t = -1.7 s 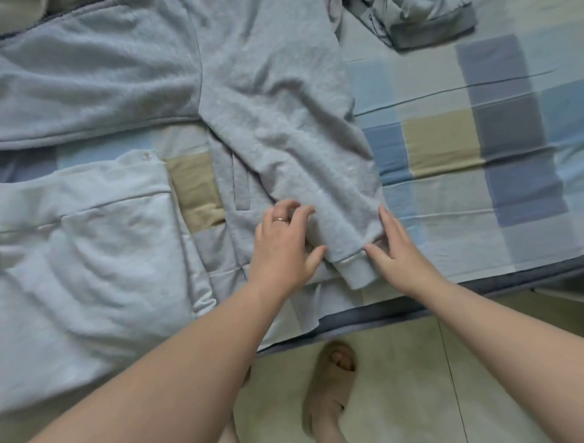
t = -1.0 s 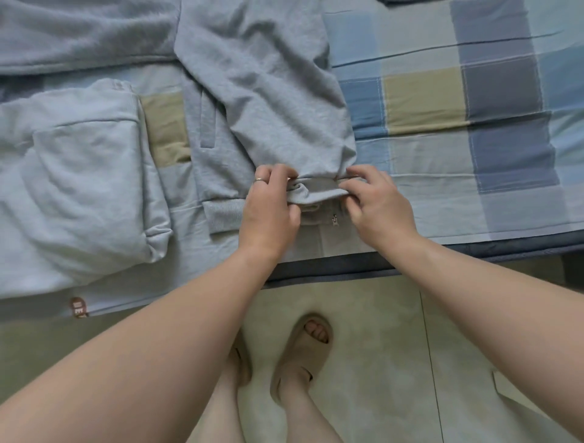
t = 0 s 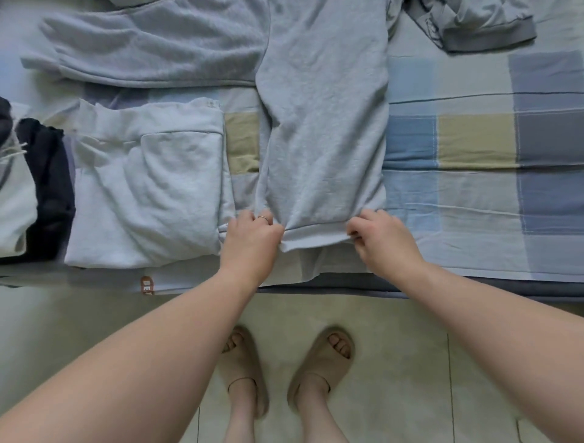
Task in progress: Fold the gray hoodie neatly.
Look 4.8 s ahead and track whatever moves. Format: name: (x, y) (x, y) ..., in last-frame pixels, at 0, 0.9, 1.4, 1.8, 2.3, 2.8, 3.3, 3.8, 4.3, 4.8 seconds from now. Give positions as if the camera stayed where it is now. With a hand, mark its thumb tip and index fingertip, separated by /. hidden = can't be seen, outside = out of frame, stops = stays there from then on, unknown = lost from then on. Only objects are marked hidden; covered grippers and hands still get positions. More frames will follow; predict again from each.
gray hoodie: (321, 100) (317, 93) (313, 72) (304, 56) (243, 23) (200, 28) outside (316, 10) (373, 26) (321, 64)
left hand: (257, 239)/(273, 234) (266, 138)/(259, 139) (252, 120)/(269, 112) (163, 77)/(157, 66) (91, 58)/(57, 33) (99, 64)/(68, 61) outside outside outside (284, 8)/outside
right hand: (356, 235)/(352, 234) (311, 182)/(313, 150) (298, 112)/(303, 76) (234, 85)/(241, 53) (119, 73)/(126, 53) (135, 82)/(133, 59) outside outside outside outside

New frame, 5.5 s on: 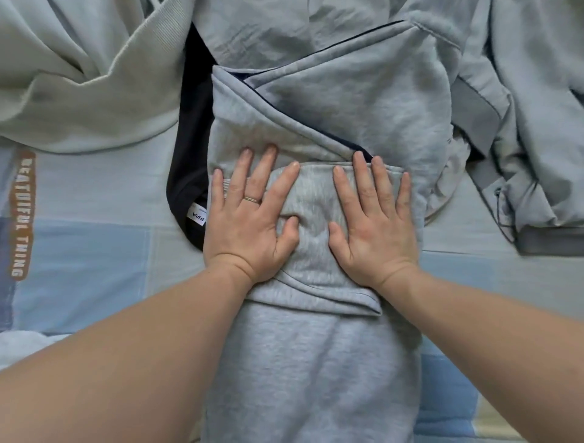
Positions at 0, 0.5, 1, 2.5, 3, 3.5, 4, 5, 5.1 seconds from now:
gray hoodie: (315, 292) (315, 326) (314, 422) outside hidden hidden outside outside outside
left hand: (292, 215)/(289, 162) (292, 211)/(291, 161) (296, 365)/(287, 317) outside unknown
right hand: (331, 219)/(341, 166) (334, 217)/(342, 163) (332, 362)/(356, 313) outside unknown

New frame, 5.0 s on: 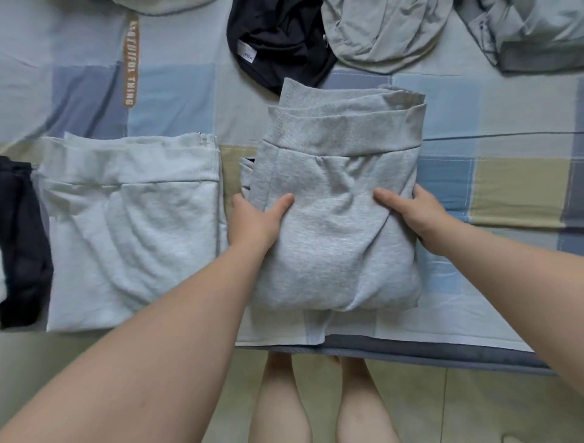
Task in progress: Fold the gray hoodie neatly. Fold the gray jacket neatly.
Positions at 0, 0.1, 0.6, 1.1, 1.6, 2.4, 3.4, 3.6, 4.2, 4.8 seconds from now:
gray hoodie: (338, 210) (334, 213) (213, 315) (31, 249) (49, 237) (92, 212) hidden hidden hidden hidden
left hand: (291, 194)/(251, 196) (286, 189)/(252, 195) (141, 213)/(119, 221) (91, 250)/(64, 220) (118, 262)/(92, 232) (132, 216)/(114, 192) (73, 27)/outside unknown
right hand: (372, 192)/(381, 186) (371, 193)/(376, 184) (326, 207)/(341, 184) (118, 197)/(169, 178) (132, 194)/(161, 175) (151, 200)/(135, 160) outside unknown

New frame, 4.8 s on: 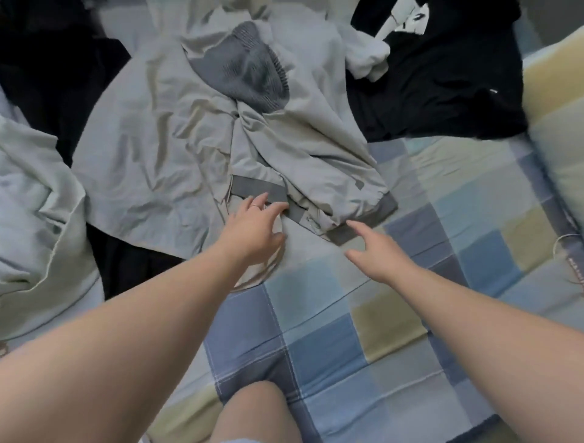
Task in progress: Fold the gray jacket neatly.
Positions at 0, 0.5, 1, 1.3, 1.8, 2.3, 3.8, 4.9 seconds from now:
gray jacket with dark trim: (297, 123) (310, 147) (311, 124) (488, 278) hidden hidden hidden hidden
left hand: (282, 232)/(284, 202) (292, 200)/(297, 194) (304, 184)/(301, 200) unknown
right hand: (345, 248)/(347, 219) (325, 229)/(329, 213) (379, 200)/(376, 210) outside unknown

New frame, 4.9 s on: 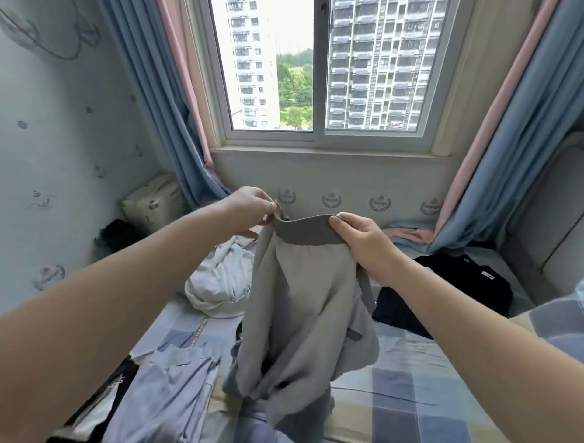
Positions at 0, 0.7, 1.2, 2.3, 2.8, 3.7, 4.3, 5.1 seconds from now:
gray jacket with dark trim: (306, 324) (293, 323) (218, 283) (175, 312) (219, 319) (180, 300) (210, 311) (187, 313)
left hand: (274, 209)/(278, 210) (267, 192)/(265, 203) (213, 167)/(214, 163) (217, 197)/(216, 208) (219, 275)/(218, 269) (213, 203)/(210, 215) (205, 232)/(201, 228) (222, 224)/(227, 232)
right hand: (329, 219)/(330, 238) (286, 241)/(286, 233) (268, 236)/(266, 239) (214, 286)/(218, 284) (246, 257)/(243, 258) (187, 288)/(219, 276) (245, 240)/(239, 248) (185, 298)/(213, 280)

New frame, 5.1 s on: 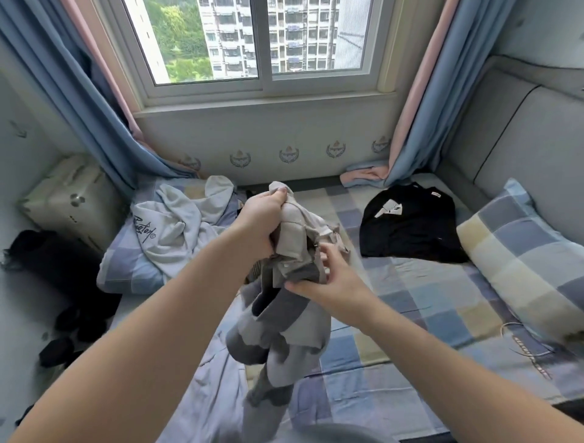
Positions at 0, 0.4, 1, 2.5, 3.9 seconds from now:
gray jacket with dark trim: (287, 301) (309, 308) (356, 271) (336, 283) (543, 307)
left hand: (285, 189)/(294, 197) (279, 204)/(279, 225) (321, 246)/(328, 253) (245, 187)/(262, 187) (519, 134)/(479, 124)
right hand: (288, 284)/(300, 255) (333, 216)/(327, 226) (379, 173)/(360, 182) (348, 163)/(349, 157) outside

